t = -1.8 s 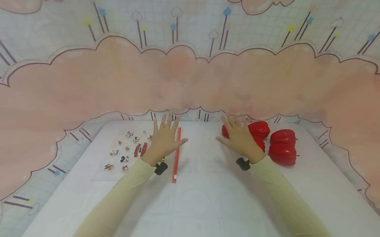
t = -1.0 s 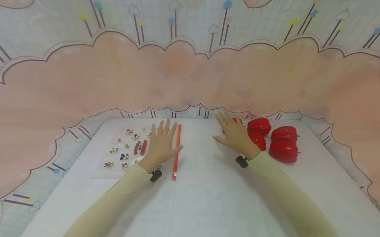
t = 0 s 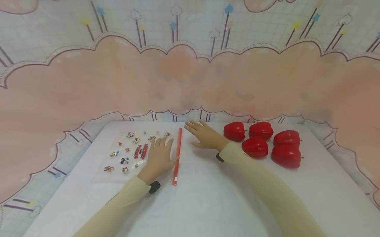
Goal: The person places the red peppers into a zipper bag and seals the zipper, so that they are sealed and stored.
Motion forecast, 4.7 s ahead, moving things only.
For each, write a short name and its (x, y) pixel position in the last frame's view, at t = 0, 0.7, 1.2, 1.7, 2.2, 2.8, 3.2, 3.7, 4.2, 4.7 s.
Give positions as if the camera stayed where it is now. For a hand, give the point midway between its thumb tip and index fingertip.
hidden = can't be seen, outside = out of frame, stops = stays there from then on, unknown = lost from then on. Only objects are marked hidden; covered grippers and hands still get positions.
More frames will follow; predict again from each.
clear cartoon-print zipper bag: (138, 155) (138, 155) (138, 155) (138, 155) (137, 155) (139, 152) (140, 148) (142, 145) stops
left hand: (172, 148) (171, 151) (170, 156) (169, 155) (167, 150) (164, 148) (159, 144) (156, 140) (157, 143) (152, 151)
right hand: (184, 135) (174, 141) (172, 143) (174, 144) (171, 140) (165, 135) (166, 130) (168, 141) (172, 149) (175, 144)

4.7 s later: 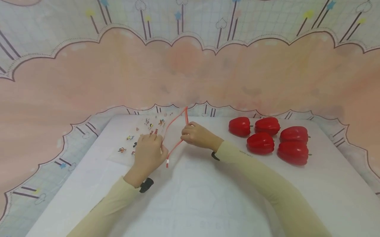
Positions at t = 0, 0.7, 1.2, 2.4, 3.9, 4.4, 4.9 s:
left hand: (157, 145) (153, 137) (156, 136) (157, 132) (161, 133) stops
right hand: (180, 139) (183, 141) (183, 141) (184, 143) (201, 132) (232, 128) (252, 133)

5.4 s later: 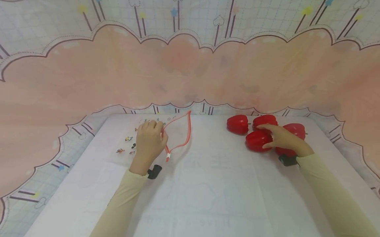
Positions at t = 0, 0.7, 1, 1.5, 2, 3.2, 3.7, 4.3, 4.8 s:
red bell pepper: (259, 141) (258, 141) (255, 142) (254, 142) (251, 142) (214, 132) (199, 129) (184, 133) (180, 138)
right hand: (255, 137) (258, 139) (256, 139) (255, 141) (253, 140) (217, 130) (201, 127) (186, 131) (180, 135)

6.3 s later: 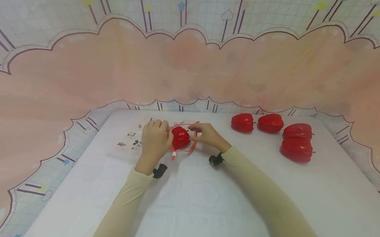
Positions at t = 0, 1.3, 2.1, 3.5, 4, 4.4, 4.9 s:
left hand: (164, 130) (165, 131) (166, 132) (174, 133) (168, 128) (163, 126) (159, 122)
right hand: (185, 134) (223, 119) (235, 119) (243, 118) (244, 119) (245, 121) (241, 121)

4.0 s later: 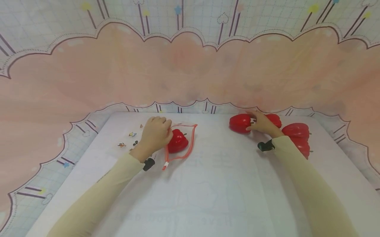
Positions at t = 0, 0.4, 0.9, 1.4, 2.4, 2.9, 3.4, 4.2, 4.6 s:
red bell pepper: (240, 123) (240, 124) (237, 124) (225, 121) (203, 135) (200, 138) (195, 137) (187, 140) (186, 142)
left hand: (166, 129) (161, 128) (158, 123) (159, 123) (162, 123) (164, 124) stops
right hand: (242, 120) (242, 121) (239, 122) (228, 120) (207, 133) (204, 135) (199, 135) (191, 138) (191, 139)

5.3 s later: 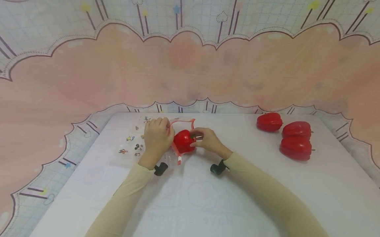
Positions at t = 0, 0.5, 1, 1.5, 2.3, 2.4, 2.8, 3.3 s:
left hand: (166, 126) (165, 126) (165, 126) (165, 128) (167, 134) (168, 136) (169, 142) (169, 143)
right hand: (186, 139) (184, 139) (188, 138) (200, 131) (229, 119) (234, 117) (248, 117) (265, 118)

